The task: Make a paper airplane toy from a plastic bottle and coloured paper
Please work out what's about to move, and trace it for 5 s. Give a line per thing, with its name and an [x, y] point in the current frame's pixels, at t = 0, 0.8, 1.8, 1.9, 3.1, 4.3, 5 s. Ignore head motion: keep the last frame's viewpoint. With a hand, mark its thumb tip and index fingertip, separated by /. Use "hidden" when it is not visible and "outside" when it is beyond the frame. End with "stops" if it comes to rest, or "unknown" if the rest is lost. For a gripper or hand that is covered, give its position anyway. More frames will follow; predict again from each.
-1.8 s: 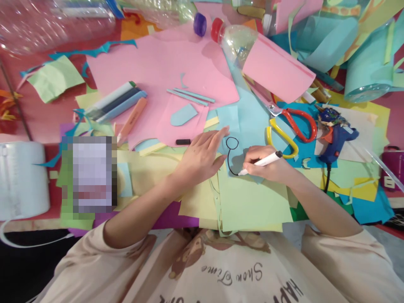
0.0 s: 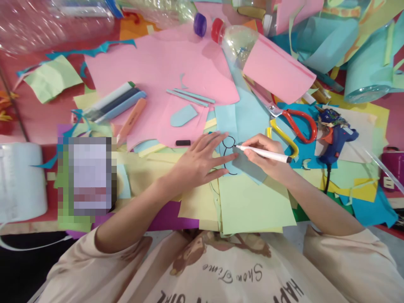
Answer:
white marker pen with black tip: [263, 153] [263, 155] [269, 159] [269, 160] [264, 168] [283, 149] [271, 156]
light blue paper strip with propeller drawing: [228, 141] [228, 140] [228, 140] [228, 140] [228, 140] [230, 145] [236, 169]
left hand: [225, 170]/[238, 156] [228, 174]/[238, 161] [223, 171]/[233, 159] [223, 171]/[233, 159] [223, 171]/[233, 159] [223, 171]/[235, 159] [227, 189]/[238, 172]
right hand: [243, 151]/[244, 151] [243, 153]/[245, 156] [247, 158]/[253, 164] [248, 159]/[254, 165] [246, 171]/[252, 176] [263, 141]/[261, 146] [248, 152]/[250, 158]

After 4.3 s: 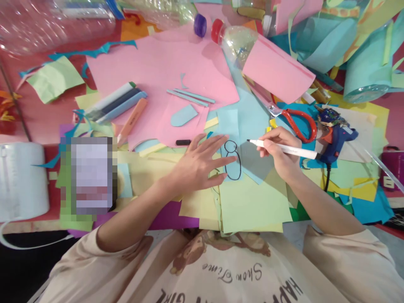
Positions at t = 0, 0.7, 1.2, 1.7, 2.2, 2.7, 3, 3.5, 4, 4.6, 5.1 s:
white marker pen with black tip: [282, 148] [270, 155] [260, 159] [258, 160] [257, 160] [256, 157] [256, 156] [256, 155] [257, 153] [261, 150] [264, 151]
light blue paper strip with propeller drawing: [230, 145] [236, 169] stops
left hand: [223, 170]/[235, 159] [227, 188]/[238, 171] [225, 194]/[237, 179] [225, 191]/[237, 179] stops
right hand: [263, 140]/[261, 145] [248, 151]/[250, 157] [239, 159]/[252, 166] [238, 161]/[249, 168] [236, 161]/[242, 165] [235, 159]/[239, 161] [235, 158]/[238, 158] [236, 156]/[238, 153] [237, 152]/[241, 150] [242, 147]/[246, 148] [243, 147]/[248, 149]

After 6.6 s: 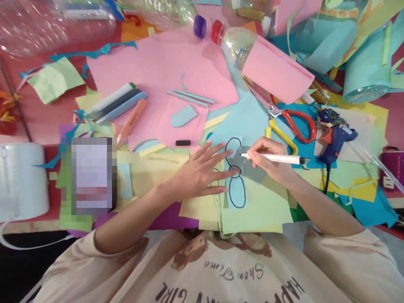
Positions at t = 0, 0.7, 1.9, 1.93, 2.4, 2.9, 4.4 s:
white marker pen with black tip: [273, 157] [265, 161] [267, 156] [267, 156] [269, 158] [268, 160] [271, 141]
left hand: [225, 189]/[239, 174] [226, 191]/[238, 173] [226, 189]/[238, 173] [226, 189]/[238, 173] [226, 189]/[238, 173] [227, 190]/[238, 173] [189, 145]/[186, 145]
right hand: [246, 154]/[252, 160] [240, 159]/[254, 167] [247, 150]/[250, 156] [247, 150]/[250, 156] [247, 153]/[253, 160] [246, 159]/[252, 166] [267, 138]/[254, 136]

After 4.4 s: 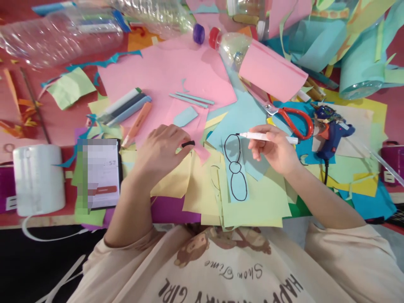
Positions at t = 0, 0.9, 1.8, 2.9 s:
white marker pen with black tip: [268, 137] [254, 148] [231, 131] [207, 118]
black marker cap: [188, 144] [224, 147] [198, 133] [183, 122]
light blue paper strip with propeller drawing: [235, 167] [235, 167] [235, 167] [219, 142]
left hand: [190, 144]/[187, 144] [231, 151]/[229, 146] [208, 135]/[211, 131] [228, 152]/[218, 156]
right hand: [263, 135]/[251, 133] [248, 150]/[245, 147] [239, 154]/[237, 142] [272, 129]/[268, 120]

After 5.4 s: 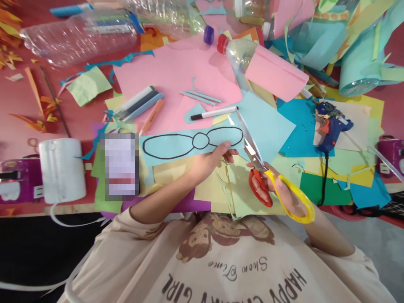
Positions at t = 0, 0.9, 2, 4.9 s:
light blue paper strip with propeller drawing: [200, 141] [201, 138] [204, 122] [216, 125]
scissors with red and yellow handles: [258, 162] [258, 160] [263, 167] [263, 169]
left hand: [228, 141]/[233, 155] [229, 140]/[234, 155] [225, 137]/[225, 153] [231, 146]/[231, 155]
right hand: [274, 177]/[247, 166] [276, 178]/[249, 169] [276, 188]/[255, 177] [275, 188]/[256, 178]

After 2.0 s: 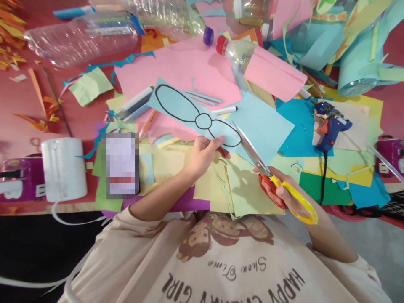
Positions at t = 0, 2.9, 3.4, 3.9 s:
light blue paper strip with propeller drawing: [203, 121] [215, 125] stops
left hand: [224, 137]/[224, 153] [230, 145]/[230, 154] [230, 147]/[228, 155] [224, 135]/[219, 148]
right hand: [274, 187]/[254, 176] [273, 186]/[255, 177] [263, 189]/[264, 186] [264, 188]/[259, 184]

